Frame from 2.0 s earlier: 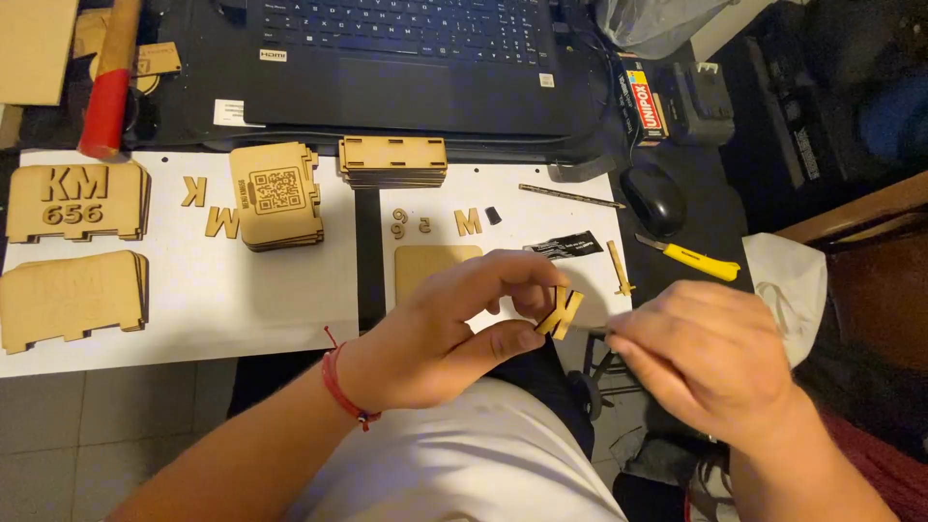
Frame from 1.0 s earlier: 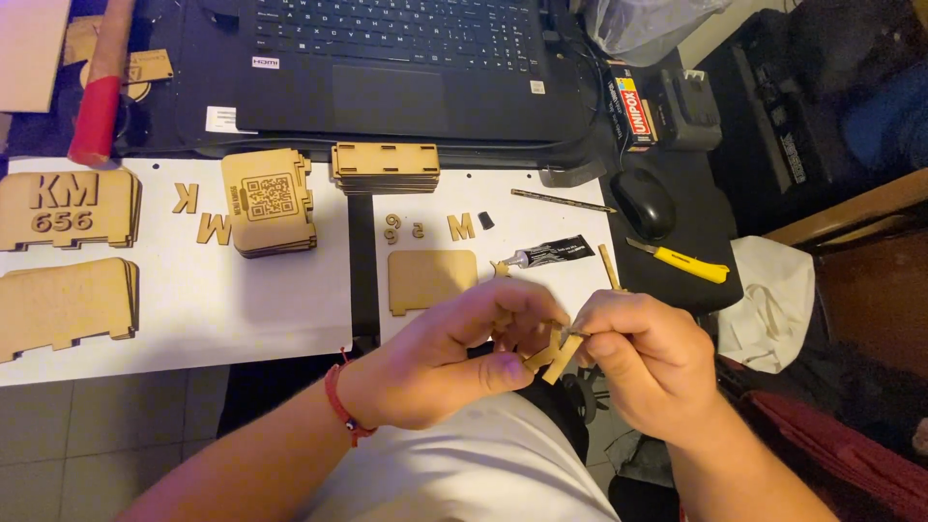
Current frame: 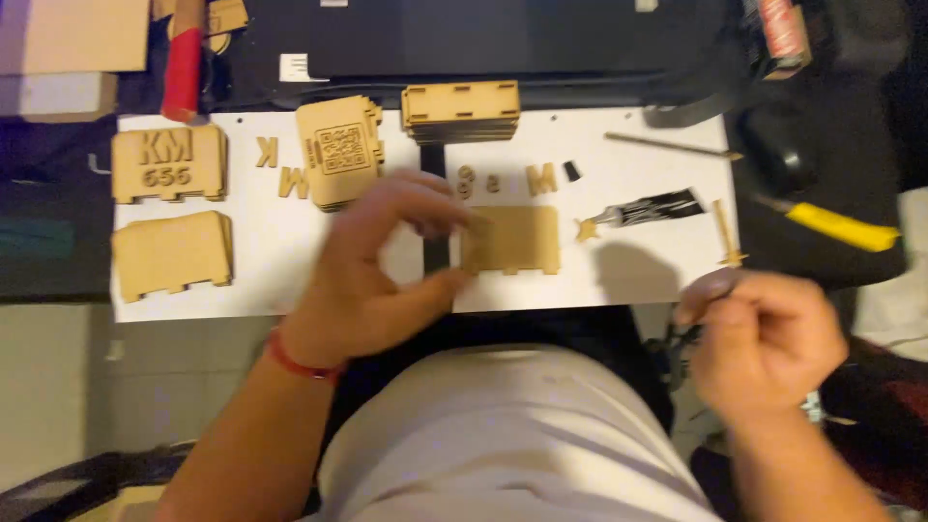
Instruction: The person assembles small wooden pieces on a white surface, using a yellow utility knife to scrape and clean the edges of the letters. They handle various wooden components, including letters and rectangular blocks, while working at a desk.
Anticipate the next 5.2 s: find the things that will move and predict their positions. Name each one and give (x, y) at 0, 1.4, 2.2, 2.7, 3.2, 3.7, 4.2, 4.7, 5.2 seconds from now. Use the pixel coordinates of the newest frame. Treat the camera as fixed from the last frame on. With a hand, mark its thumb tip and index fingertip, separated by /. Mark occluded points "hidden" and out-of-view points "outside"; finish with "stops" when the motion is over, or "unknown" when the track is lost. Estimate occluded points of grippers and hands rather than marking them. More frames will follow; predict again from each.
wooden letter K: (474, 244) (501, 217) (496, 212) (493, 212) stops
thin wooden applicator stick: (718, 294) (552, 277) (530, 262) (516, 253) (527, 261) (525, 252) (523, 245) (525, 236) (536, 225)
left hand: (464, 265)/(464, 222) (495, 234)/(495, 206) (489, 231)/(491, 194) (482, 219)/(488, 193) (474, 217)/(478, 195) (469, 215)/(485, 186) (473, 217)/(479, 189) (465, 222)/(484, 186) (465, 222)/(480, 190)
right hand: (733, 288)/(717, 289) (569, 277)/(550, 267) (550, 276)/(552, 286) (533, 249)/(528, 258) (539, 258)/(541, 264) (539, 249)/(535, 255) (538, 243)/(532, 249) (538, 238)/(534, 240) (545, 233)/(545, 238)

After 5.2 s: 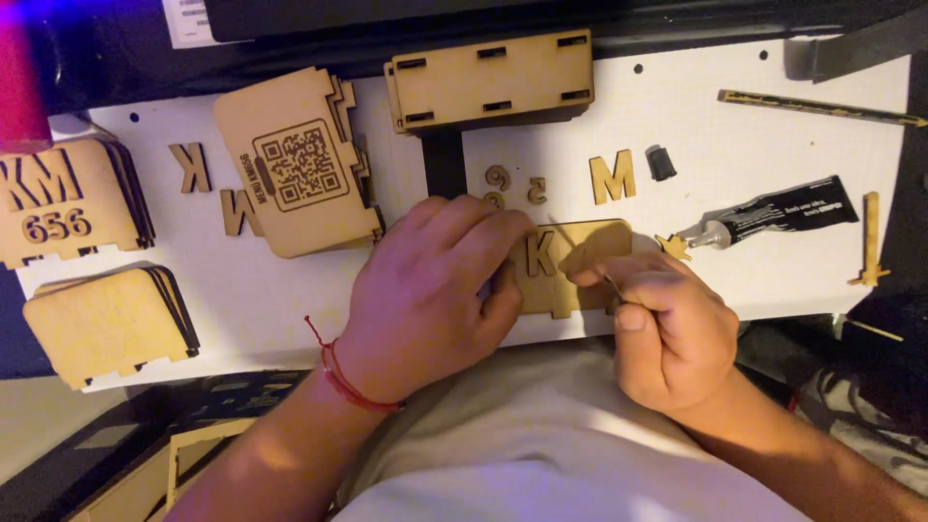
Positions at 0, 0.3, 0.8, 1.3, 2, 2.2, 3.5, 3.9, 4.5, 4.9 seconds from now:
thin wooden applicator stick: (612, 286) (606, 292) (587, 303) (563, 314) (559, 303) (561, 302) (597, 304) (598, 292) (741, 367) (845, 422)
left hand: (503, 277)/(524, 228) (508, 263)/(518, 240) (509, 279)/(516, 244) (512, 277)/(510, 259) (509, 273)/(511, 255) (509, 271)/(508, 256) (507, 277)/(515, 252) (498, 279)/(514, 248) (518, 264)/(518, 259) (519, 296)/(542, 299)
right hand: (632, 314)/(623, 299) (625, 322)/(612, 304) (607, 328)/(600, 315) (584, 334)/(583, 322) (577, 329)/(580, 316) (577, 327)/(580, 311) (610, 330)/(602, 301) (614, 322)/(606, 301) (701, 374)/(682, 353) (873, 437)/(821, 407)

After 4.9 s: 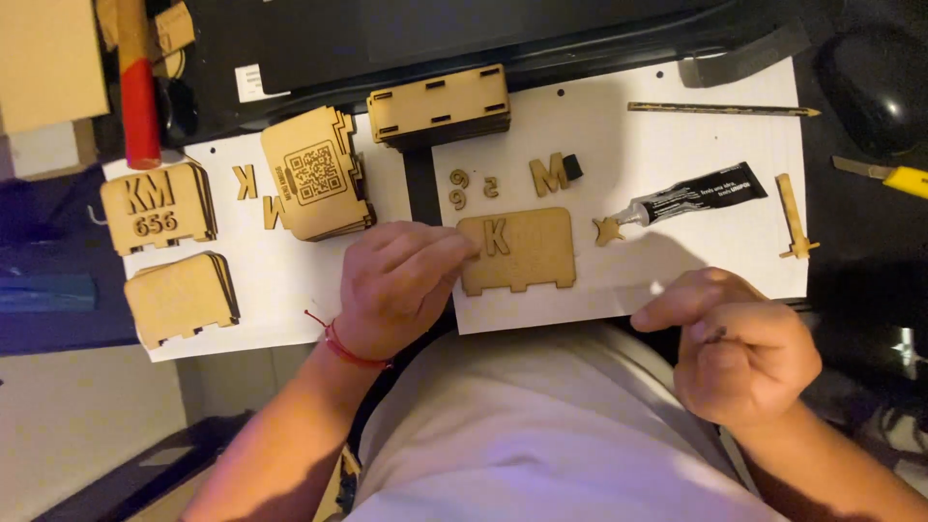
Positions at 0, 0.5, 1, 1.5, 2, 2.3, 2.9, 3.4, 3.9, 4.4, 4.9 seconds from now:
thin wooden applicator stick: (713, 336) (726, 355) (739, 273) (627, 259) (610, 258) (609, 251) (604, 256) (606, 262) (640, 275) (607, 255) (608, 254)
left hand: (453, 249)/(470, 250) (430, 246)/(438, 266) (547, 218)/(545, 178) (686, 210)/(637, 187) (661, 209)/(655, 178) (660, 210)/(664, 162) (691, 190)/(645, 163) (553, 202)/(570, 219) (543, 197)/(560, 198) (645, 172)/(659, 186) (629, 183)/(650, 194)
right hand: (724, 339)/(704, 333) (740, 346)/(730, 360) (767, 277)/(751, 285) (639, 290)/(660, 316) (627, 282)/(640, 308) (630, 277)/(637, 298) (623, 283)/(636, 304) (623, 289)/(639, 313) (660, 303)/(678, 328) (627, 277)/(641, 304) (622, 272)/(633, 297)

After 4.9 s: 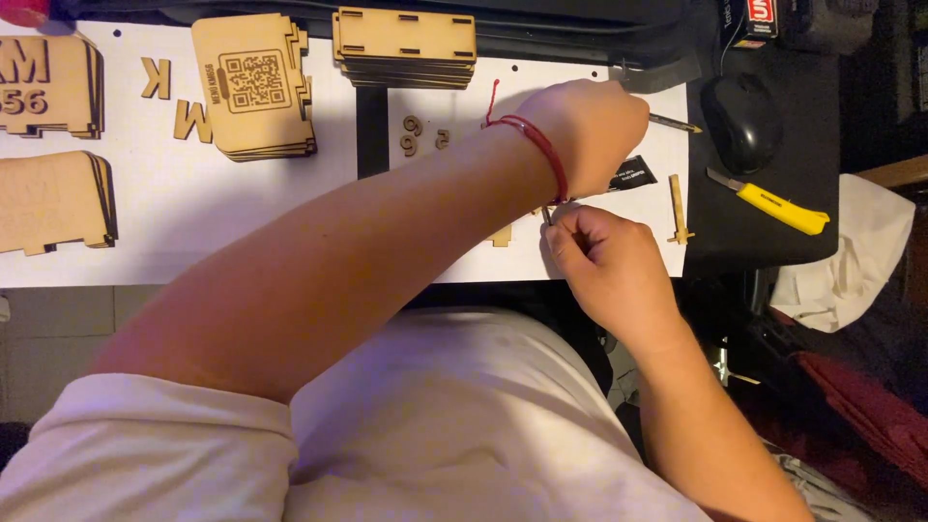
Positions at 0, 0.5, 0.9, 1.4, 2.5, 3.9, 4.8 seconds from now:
wooden letter M: hidden hidden hidden hidden (496, 131) (524, 185) (525, 187)
thin wooden applicator stick: (547, 216) (549, 219) (546, 216) (554, 215) (599, 183) (572, 180) (547, 187)
left hand: (570, 156)/(584, 171) (563, 161)/(591, 169) (562, 163)/(589, 164) (599, 181)/(579, 165) (475, 143)/(463, 131) (487, 220)/(513, 157) (490, 220)/(510, 160)
right hand: (557, 233)/(564, 258) (556, 234)/(567, 259) (559, 233)/(562, 256) (565, 235)/(565, 249) (611, 209)/(603, 234) (599, 213)/(595, 215) (580, 220)/(578, 222)

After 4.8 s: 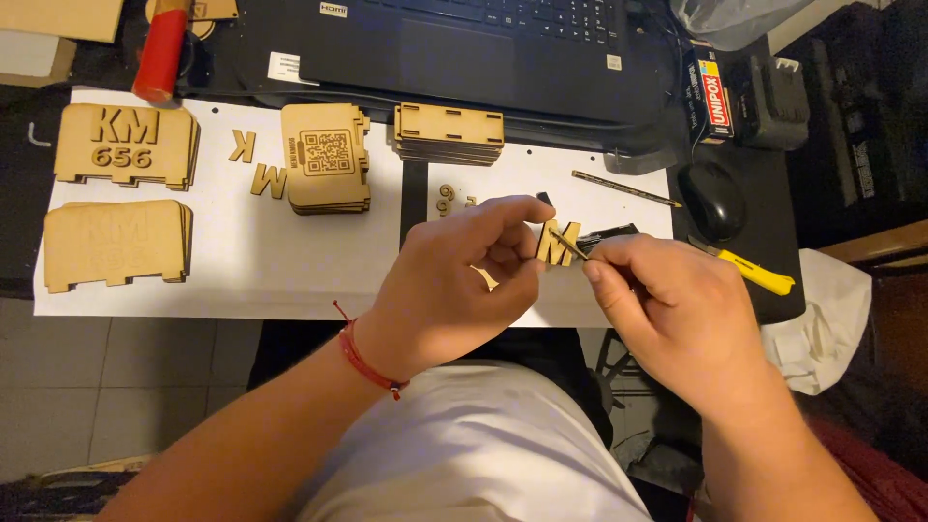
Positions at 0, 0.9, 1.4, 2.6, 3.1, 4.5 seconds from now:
left hand: (531, 267)/(548, 222) (537, 268)/(548, 224) (542, 271)/(552, 222) (544, 261)/(550, 215) (541, 259)/(552, 214) (550, 261)/(547, 217)
right hand: (598, 271)/(595, 273) (598, 263)/(599, 262) (601, 261)/(604, 263) (606, 270)/(608, 284) stops

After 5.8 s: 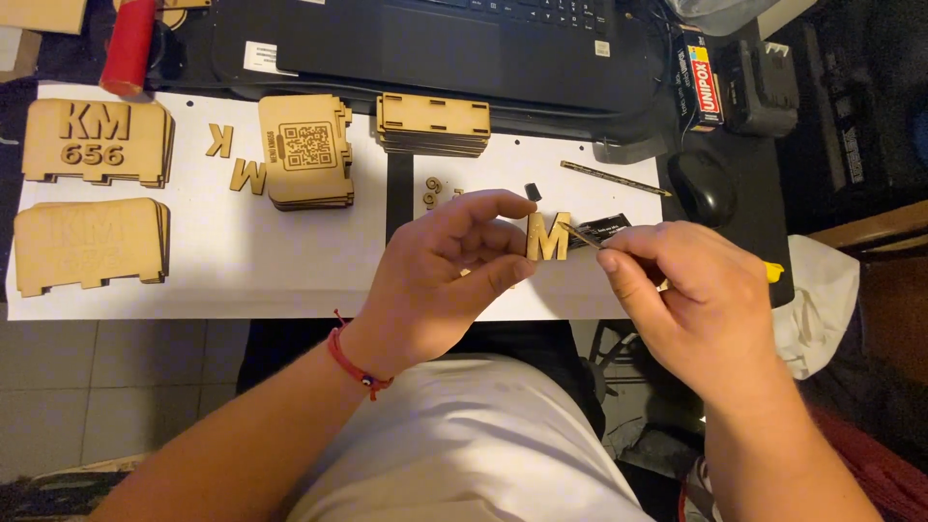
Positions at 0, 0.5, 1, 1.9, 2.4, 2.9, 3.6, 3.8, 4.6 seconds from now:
wooden letter M: (547, 236) (550, 242) (556, 245) (565, 250) (563, 253) stops
thin wooden applicator stick: (581, 236) (592, 241) (595, 251) (601, 274) (603, 260) (601, 280) (612, 235) (605, 261) (598, 261)
left hand: (529, 267)/(530, 213) (532, 270)/(535, 220) (536, 272)/(541, 221) (543, 277)/(551, 225) (540, 279)/(550, 229) stops
right hand: (607, 253)/(610, 257) (617, 250)/(620, 253) (623, 261)/(631, 259) (637, 287)/(645, 276) (633, 273)/(646, 265) (635, 295)/(641, 283) (644, 245)/(649, 243) (638, 269)/(646, 267) (632, 277)/(642, 268)

